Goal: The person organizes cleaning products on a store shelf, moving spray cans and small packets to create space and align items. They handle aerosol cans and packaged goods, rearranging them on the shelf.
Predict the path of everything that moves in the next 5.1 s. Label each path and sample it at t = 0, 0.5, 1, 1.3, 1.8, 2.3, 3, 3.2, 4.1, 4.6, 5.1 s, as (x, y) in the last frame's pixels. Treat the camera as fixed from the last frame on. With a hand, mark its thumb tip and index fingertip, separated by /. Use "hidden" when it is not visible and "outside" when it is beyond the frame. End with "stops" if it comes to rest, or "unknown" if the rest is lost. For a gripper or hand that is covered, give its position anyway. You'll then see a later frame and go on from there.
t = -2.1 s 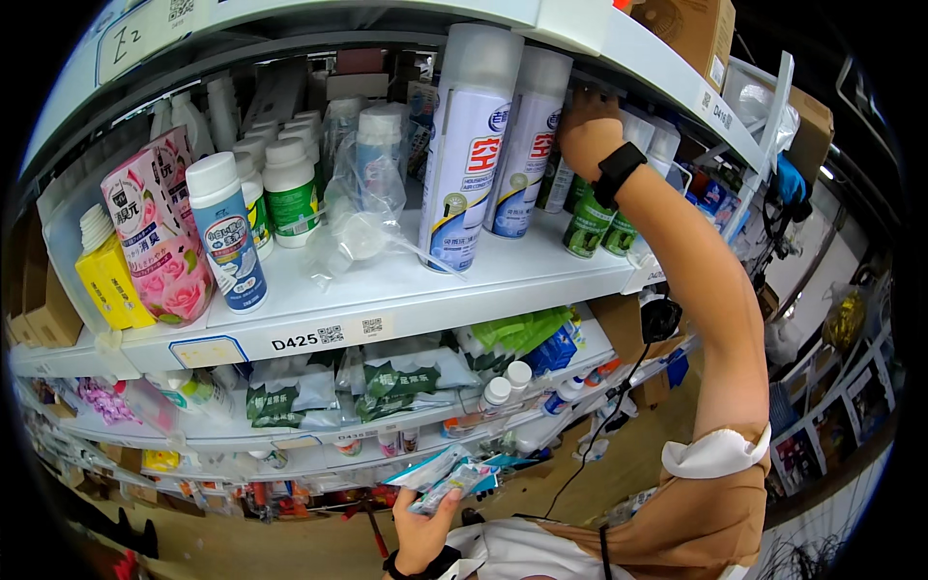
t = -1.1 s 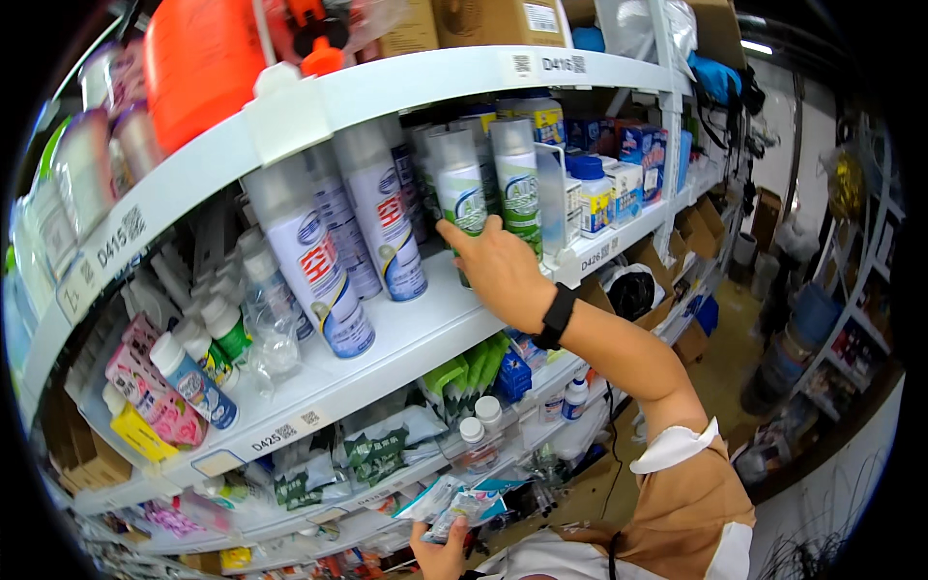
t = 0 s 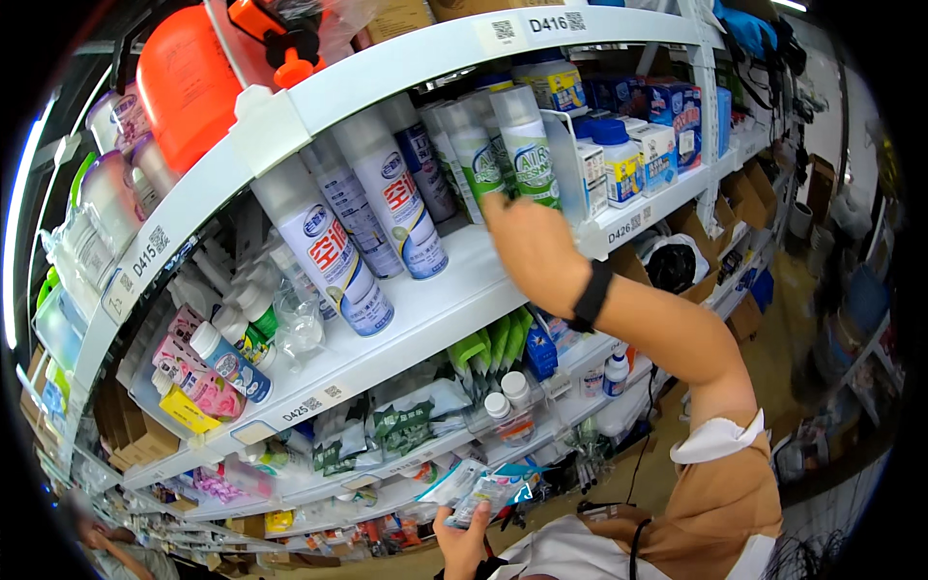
tall white and blue aerosol can: (393, 193) (393, 193) (393, 193) (393, 193) (393, 193) (393, 193) (397, 186) (396, 185) (425, 157) (414, 165) (414, 165)
tall white and blue aerosol can: (354, 207) (354, 207) (354, 207) (354, 207) (354, 207) (354, 207) (354, 207) (354, 207) (354, 207) (357, 195) (387, 175)
left hand: (488, 501)/(455, 492) (486, 500)/(472, 487) (481, 498)/(469, 487) (478, 502)/(466, 486) (483, 498)/(473, 485) (477, 489)/(451, 480) (482, 495)/(453, 484) (482, 499)/(448, 488) (472, 509)/(445, 491) (464, 502)/(450, 490) (466, 503)/(455, 490)
right hand: (507, 222)/(505, 202) (543, 192)/(541, 178) (532, 198)/(556, 163) (520, 181)/(543, 135) (537, 204)/(559, 176) (524, 232)/(544, 183) (398, 218)/(428, 182) (391, 219)/(425, 191) (417, 182)/(450, 163) (366, 232)/(392, 222) (387, 212)/(408, 208)

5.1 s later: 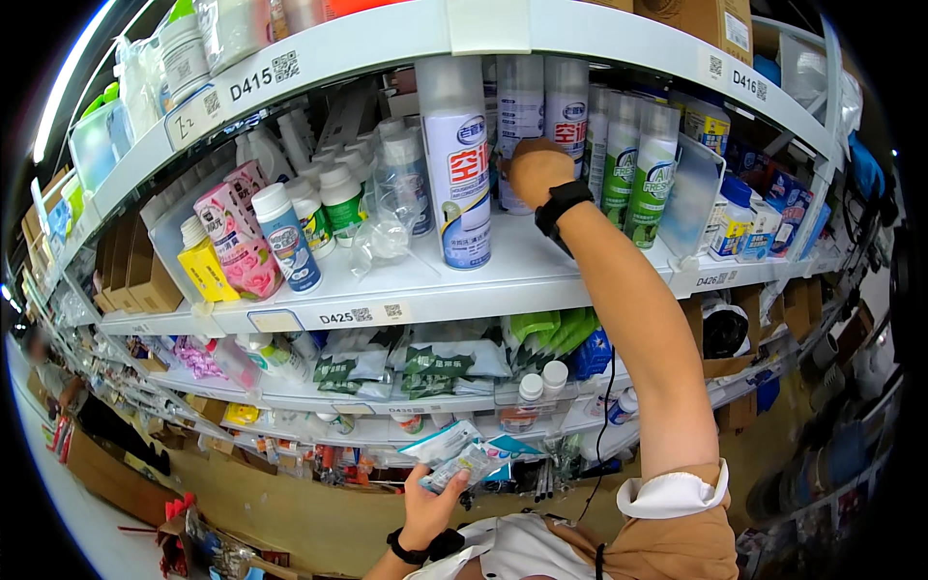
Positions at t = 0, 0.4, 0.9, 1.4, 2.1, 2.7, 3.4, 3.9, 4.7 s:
tall white and blue aerosol can: (460, 164) (460, 164) (460, 164) (460, 164) (503, 157) (581, 151) (577, 141) stops
bunch of teal drain cleaner packets: (464, 455) (478, 401) (508, 381) (496, 359) (467, 394) (480, 386) (506, 396) (421, 399) (374, 432)
bunch of teal drain cleaner packets: hidden hidden hidden hidden (453, 170) (453, 170) (453, 170) (453, 170) (491, 179)
left hand: (465, 474)/(455, 456) (466, 422)/(459, 402) (505, 399)/(499, 369) (494, 407)/(482, 357) (442, 412)/(441, 399) (438, 412)/(452, 392) (481, 401)/(490, 390) (421, 431)/(433, 386) (371, 445)/(365, 426)
right hand: (499, 161)/(519, 167) (526, 265)/(562, 270) (537, 366)/(545, 352) (524, 310)/(529, 281) (487, 189)/(503, 159) (558, 174)/(614, 166) (512, 394)/(506, 331) (455, 417)/(455, 378) (487, 163)/(495, 140)

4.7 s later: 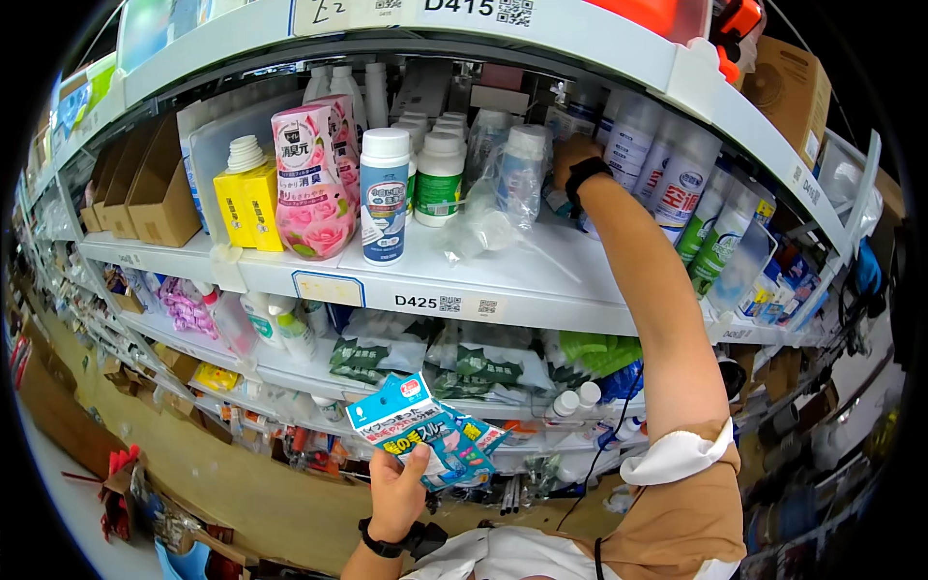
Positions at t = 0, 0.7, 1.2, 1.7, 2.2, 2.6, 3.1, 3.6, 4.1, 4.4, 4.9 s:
bunch of teal drain cleaner packets: (423, 432) (428, 430) (436, 428) (449, 431) (466, 425) (483, 428) (511, 416) (535, 415) (515, 418) (509, 418) (497, 419)
bunch of teal drain cleaner packets: (560, 196) (554, 211) (555, 217) (558, 220) (595, 268) (604, 266) (605, 261) (616, 264) (605, 263) (597, 248) (617, 259)
left hand: (422, 447)/(411, 423) (427, 446)/(413, 420) (433, 444)/(420, 421) (442, 446)/(429, 419) (459, 439)/(450, 413) (477, 441)/(468, 413) (503, 425)/(502, 400) (529, 421)/(524, 396) (513, 427)/(508, 400) (508, 426)/(503, 397) (491, 427)/(485, 401)
right hand: (560, 179)/(571, 159) (523, 204)/(534, 186) (527, 201)/(540, 191) (537, 225)/(556, 210) (591, 265)/(609, 268) (595, 297)/(604, 268) (615, 242)/(603, 232) (642, 298)/(615, 272) (582, 307)/(586, 272) (563, 293)/(575, 257) (596, 306)/(605, 263)

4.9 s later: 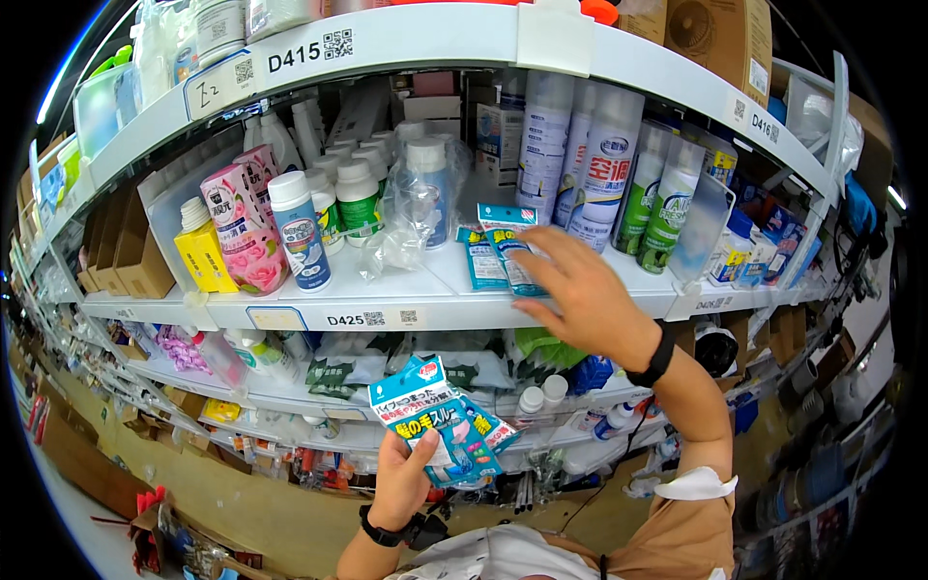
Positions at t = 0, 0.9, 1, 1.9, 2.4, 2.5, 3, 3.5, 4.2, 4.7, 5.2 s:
bunch of teal drain cleaner packets: (439, 422) (436, 421) (436, 420) (443, 401) (435, 421) (433, 424) (428, 421) (521, 242) (527, 247) (534, 245) (525, 248)
bunch of teal drain cleaner packets: (502, 251) (547, 232) (541, 239) (540, 257) stops
left hand: (431, 431)/(428, 405) (433, 433)/(426, 407) (433, 431)/(426, 404) (445, 406)/(446, 378) (435, 432)/(435, 405) (434, 435)/(435, 407) (428, 432)/(422, 392) (466, 368)/(446, 317) (507, 293)/(522, 261) (507, 277)/(509, 240) (504, 289)/(490, 250)
right hand: (520, 299)/(521, 253) (576, 209)/(578, 192) (562, 247)/(562, 229) (567, 345)/(551, 321) (535, 200)/(516, 202) (512, 218)/(492, 221) (512, 258)/(498, 228) (548, 265)/(537, 232) (544, 260)/(551, 233) (561, 274)/(561, 247) (592, 452)/(612, 459)

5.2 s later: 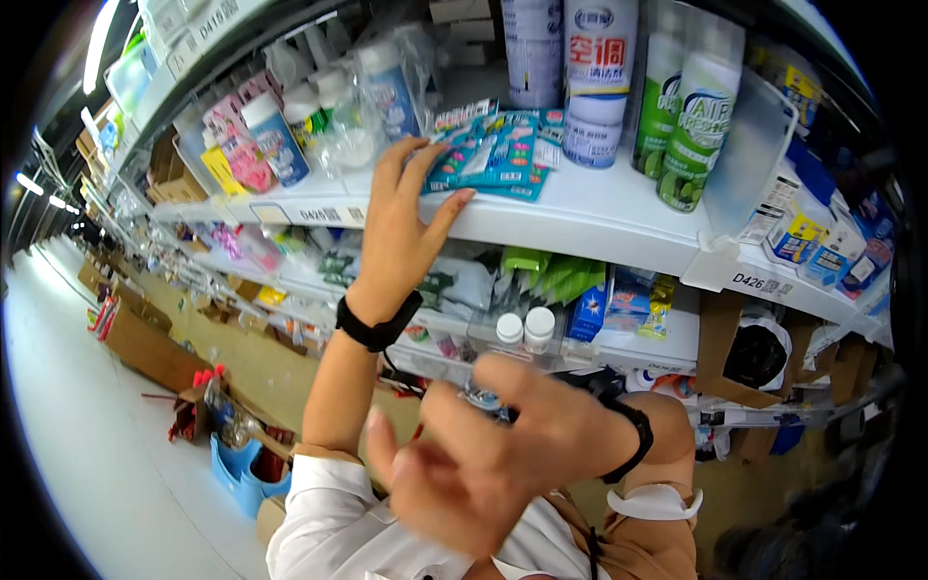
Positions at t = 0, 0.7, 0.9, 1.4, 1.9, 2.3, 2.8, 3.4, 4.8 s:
bunch of teal drain cleaner packets: (486, 151) (442, 164) (442, 164) (442, 164) (442, 164) (442, 164) (442, 164) (442, 164) hidden
left hand: (458, 197)/(437, 151) (305, 400)/(301, 387) (299, 409)/(292, 393) (266, 401)/(261, 389) (237, 386)/(233, 377) (222, 356)/(221, 348) (207, 343)/(210, 339) (193, 328)/(193, 324) (194, 296)/(200, 292)
right hand: (420, 414)/(396, 433) (462, 410)/(459, 393) (468, 420)/(469, 410) (423, 408)/(425, 399) (405, 385)/(408, 377) (373, 370)/(380, 362) (305, 365)/(313, 360) (293, 338)/(300, 335) (253, 339)/(260, 338)

